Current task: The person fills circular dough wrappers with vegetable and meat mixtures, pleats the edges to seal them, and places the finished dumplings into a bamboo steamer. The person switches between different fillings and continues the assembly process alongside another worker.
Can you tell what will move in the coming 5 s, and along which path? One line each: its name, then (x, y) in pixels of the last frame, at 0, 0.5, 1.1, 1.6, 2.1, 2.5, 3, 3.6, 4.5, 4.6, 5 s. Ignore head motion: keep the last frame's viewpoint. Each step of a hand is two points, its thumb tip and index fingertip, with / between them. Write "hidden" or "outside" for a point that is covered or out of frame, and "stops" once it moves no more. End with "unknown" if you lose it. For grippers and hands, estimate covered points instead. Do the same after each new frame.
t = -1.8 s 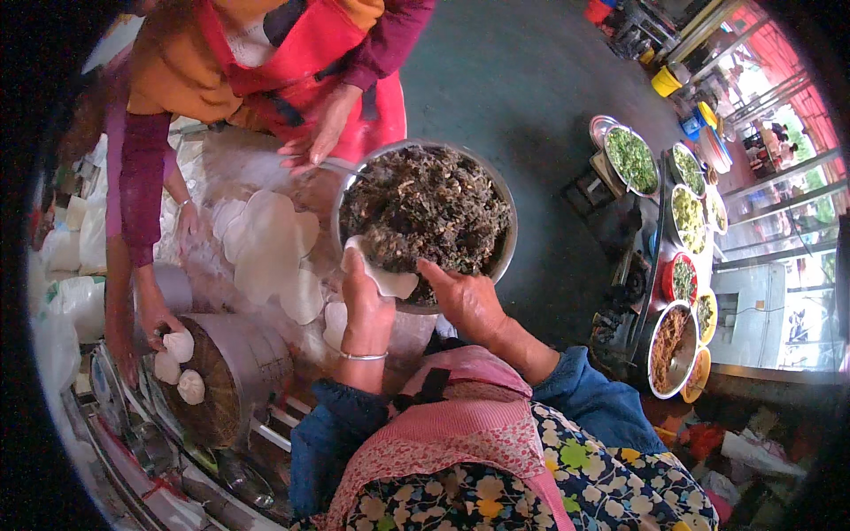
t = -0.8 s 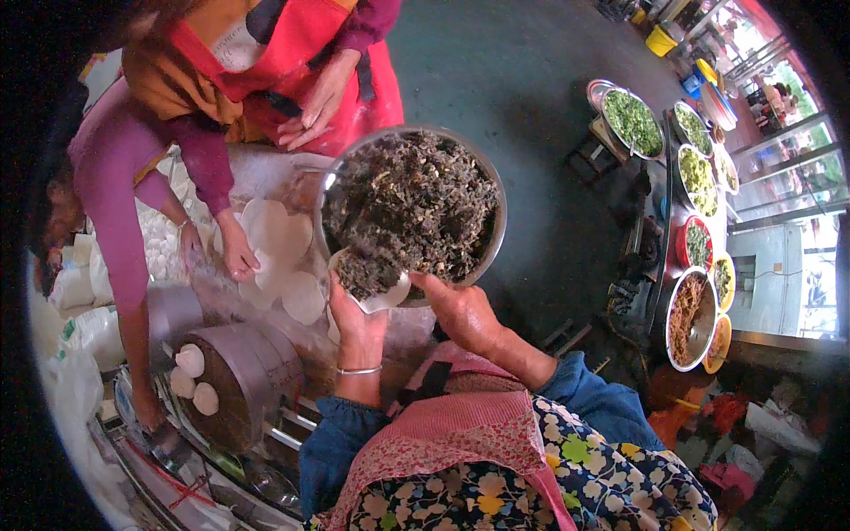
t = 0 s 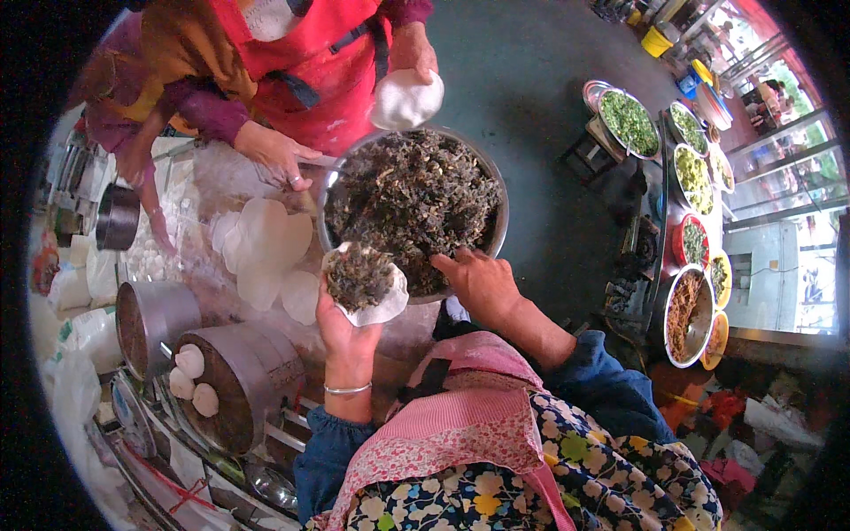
round dough wrapper pleated into a dumpling: (364, 284) (369, 287) (378, 288) (379, 294) (388, 298) (393, 306) (377, 293) (398, 294) (402, 278) (395, 277) (403, 287)
left hand: (324, 272)/(344, 248) (322, 272)/(352, 246) (347, 273)/(383, 256) (364, 277)/(377, 260) (394, 279)/(397, 264) (395, 299)/(406, 270) (349, 281)/(373, 257) (397, 294)/(391, 271) (368, 267)/(379, 239) (362, 273)/(372, 239) (390, 276)/(406, 254)
right hand: (454, 279)/(439, 260) (405, 280)/(396, 268) (414, 263)/(406, 255) (403, 265)/(397, 257) (407, 275)/(399, 262) (408, 283)/(397, 266) (404, 284)/(399, 269) (407, 287)/(401, 270) (401, 269)/(406, 253) (400, 267)/(407, 253) (415, 285)/(411, 266)

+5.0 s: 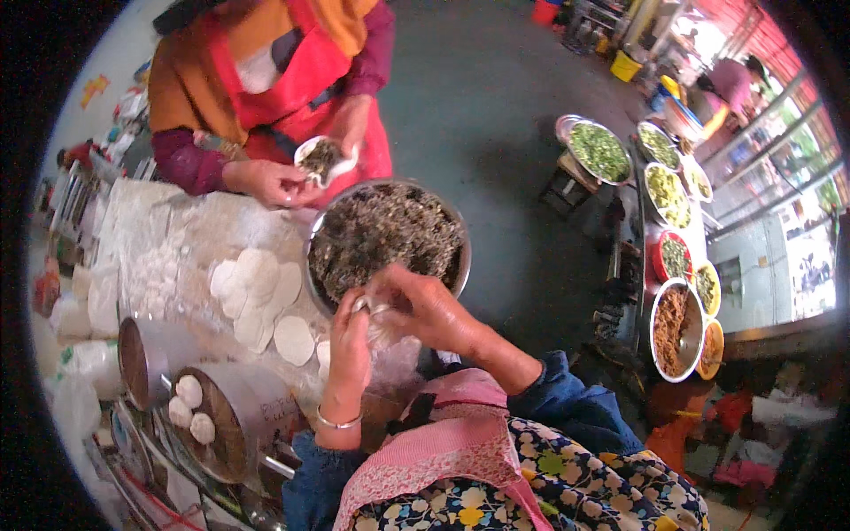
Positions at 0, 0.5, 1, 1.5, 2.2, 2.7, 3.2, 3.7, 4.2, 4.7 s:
round dough wrapper pleated into a dumpling: (376, 317) (361, 316) (341, 320) (307, 362) (205, 462) (192, 444) stops
round dough wrapper pleated into a dumpling: (294, 340) (294, 340) (294, 340) (294, 340) (294, 340) (294, 340) (308, 332) (318, 339) (233, 386) (331, 358)
left hand: (366, 309)/(379, 289) (317, 307)/(355, 283) (290, 334)/(327, 293) (260, 364)/(308, 330) (199, 488)/(200, 445) (188, 474)/(186, 460) (203, 441)/(186, 434) (194, 453)/(180, 453) (208, 421)/(217, 382) (294, 357)/(316, 330)
right hand: (385, 315)/(381, 298) (377, 317)/(365, 295) (354, 319)/(346, 303) (319, 364)/(297, 352) (204, 456)/(203, 450) (190, 424)/(184, 422) (313, 322)/(312, 308) (324, 326)/(325, 318) (237, 360)/(232, 353) (340, 319)/(330, 304)

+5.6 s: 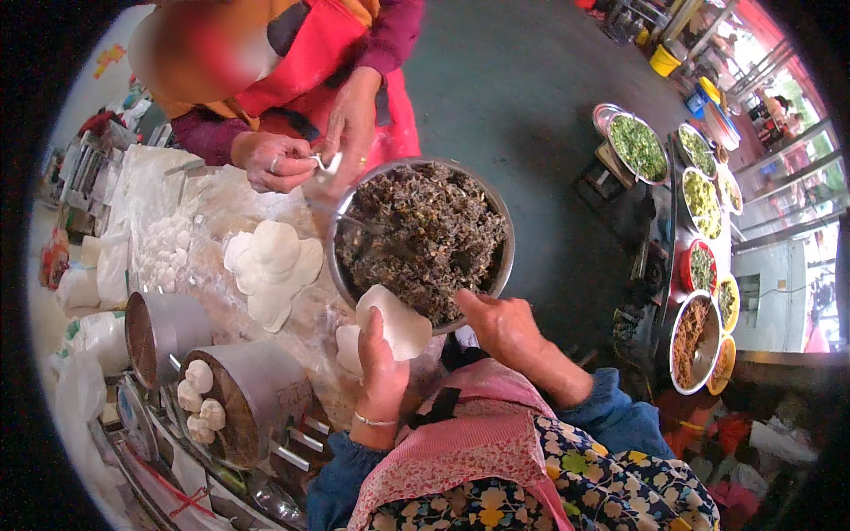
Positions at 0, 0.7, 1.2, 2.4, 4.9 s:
metal spoon: (449, 295) (449, 306) (417, 322) (431, 306) hidden
left hand: (370, 309)/(383, 296) (379, 286)/(391, 270) (359, 297)/(380, 278) (341, 304)/(370, 283) (346, 310)/(371, 286)
right hand: (471, 315)/(466, 303) (466, 334)/(457, 308) (454, 366)/(436, 327) (443, 328)/(433, 309) (412, 309)/(412, 299)

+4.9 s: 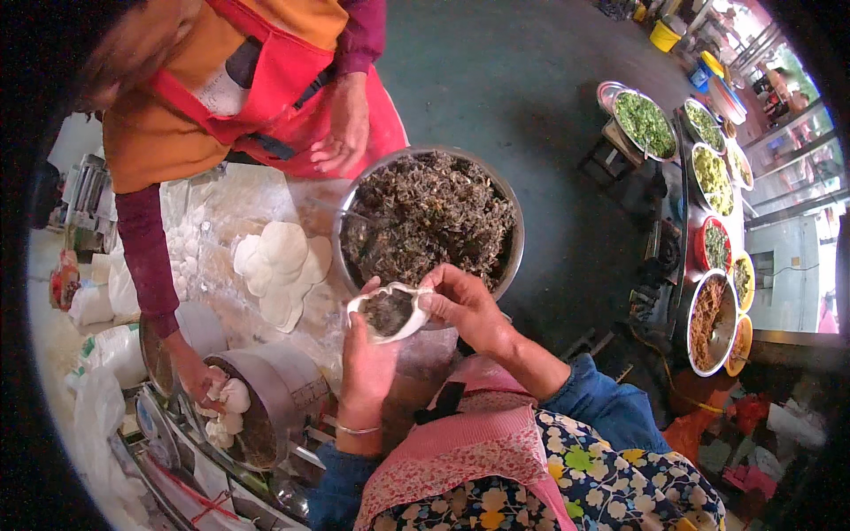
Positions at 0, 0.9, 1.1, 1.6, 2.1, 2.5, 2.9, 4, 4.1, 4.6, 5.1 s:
round dough wrapper pleated into a dumpling: (389, 312) (404, 327) (398, 322) (412, 315) (415, 321) (406, 311) (391, 338) (267, 469) (245, 469) (247, 450) (247, 451)
round dough wrapper pleated into a dumpling: (360, 342) (360, 342) (360, 342) (360, 342) (360, 342) (360, 342) (360, 342) (360, 342) (360, 342) (360, 342) (381, 341)
left hand: (355, 307)/(380, 281) (392, 312)/(409, 294) (376, 304)/(394, 281) (396, 304)/(405, 288) (402, 317)/(402, 286) (356, 321)/(383, 279) (332, 338)/(382, 304) (245, 483)/(253, 446) (236, 495)/(236, 458) (240, 460)/(237, 444) (251, 450)/(232, 446)
right hand: (422, 302)/(422, 292) (417, 315)/(414, 299) (418, 311)/(417, 293) (423, 310)/(420, 296) (421, 312)/(411, 299) (415, 303)/(410, 284) (401, 334)/(385, 324) (259, 467)/(254, 463) (243, 467)/(239, 461) (264, 369)/(259, 367) (385, 332)/(383, 307)

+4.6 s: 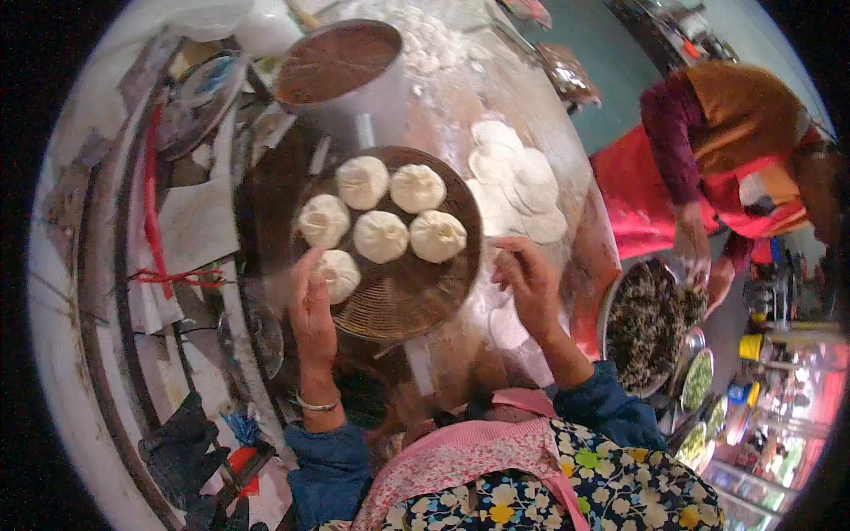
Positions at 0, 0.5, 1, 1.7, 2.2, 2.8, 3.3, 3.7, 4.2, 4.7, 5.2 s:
round dough wrapper pleated into a dumpling: (507, 325) (502, 321) (540, 331) (601, 390) (585, 354) (606, 358) (613, 353) (610, 349) (608, 350) (628, 363) (636, 370)
metal spoon: hidden hidden (637, 401) (637, 401) (626, 374) (606, 381) (616, 371) (636, 378) (631, 384) (634, 398) (636, 412)
left hand: (316, 277)/(321, 250) (338, 279)/(316, 246) (451, 331)/(470, 301) (590, 365)/(600, 361) (589, 340)/(591, 331) (620, 342)/(613, 337) (616, 323)/(621, 322) (610, 321)/(620, 323) (608, 322)/(621, 323) (625, 333)/(642, 338) (642, 341)/(645, 345)
right hand: (500, 260)/(493, 249) (510, 319)/(528, 304) (554, 328)/(555, 311) (627, 376)/(631, 370) (615, 394)/(625, 382) (587, 407)/(602, 387) (589, 409)/(612, 385) (608, 407)/(628, 387) (613, 399)/(622, 385) (626, 384)/(633, 368) (648, 375)/(649, 359)

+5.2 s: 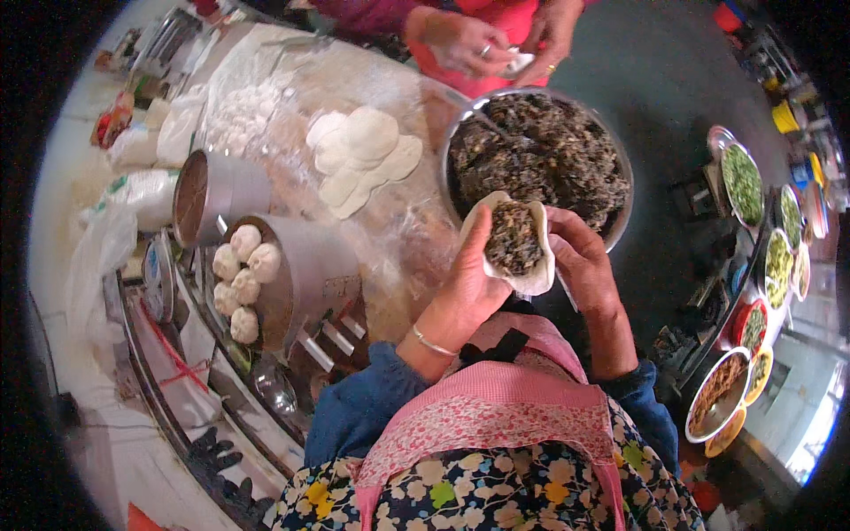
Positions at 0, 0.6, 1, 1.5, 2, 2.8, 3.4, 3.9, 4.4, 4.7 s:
round dough wrapper pleated into a dumpling: (511, 242) (494, 244) (499, 246) (510, 254) (501, 243) (496, 250) (495, 226) (518, 226) (524, 241) (524, 237)
left hand: (480, 208)/(512, 203) (490, 228)/(504, 210) (502, 233)/(504, 211) (516, 245)/(524, 222) (487, 217)/(507, 201) (488, 226)/(507, 212) (479, 211)/(493, 197) (504, 215)/(516, 190) (510, 224)/(532, 205) (479, 208)/(521, 194)
right hand: (546, 234)/(541, 212) (527, 224)/(522, 219) (525, 225)/(524, 221) (528, 238)/(531, 225) (531, 239)/(534, 221) (523, 241)/(521, 217) (515, 239)/(522, 216) (526, 236)/(538, 203) (533, 242)/(541, 218) (537, 241)/(547, 216)

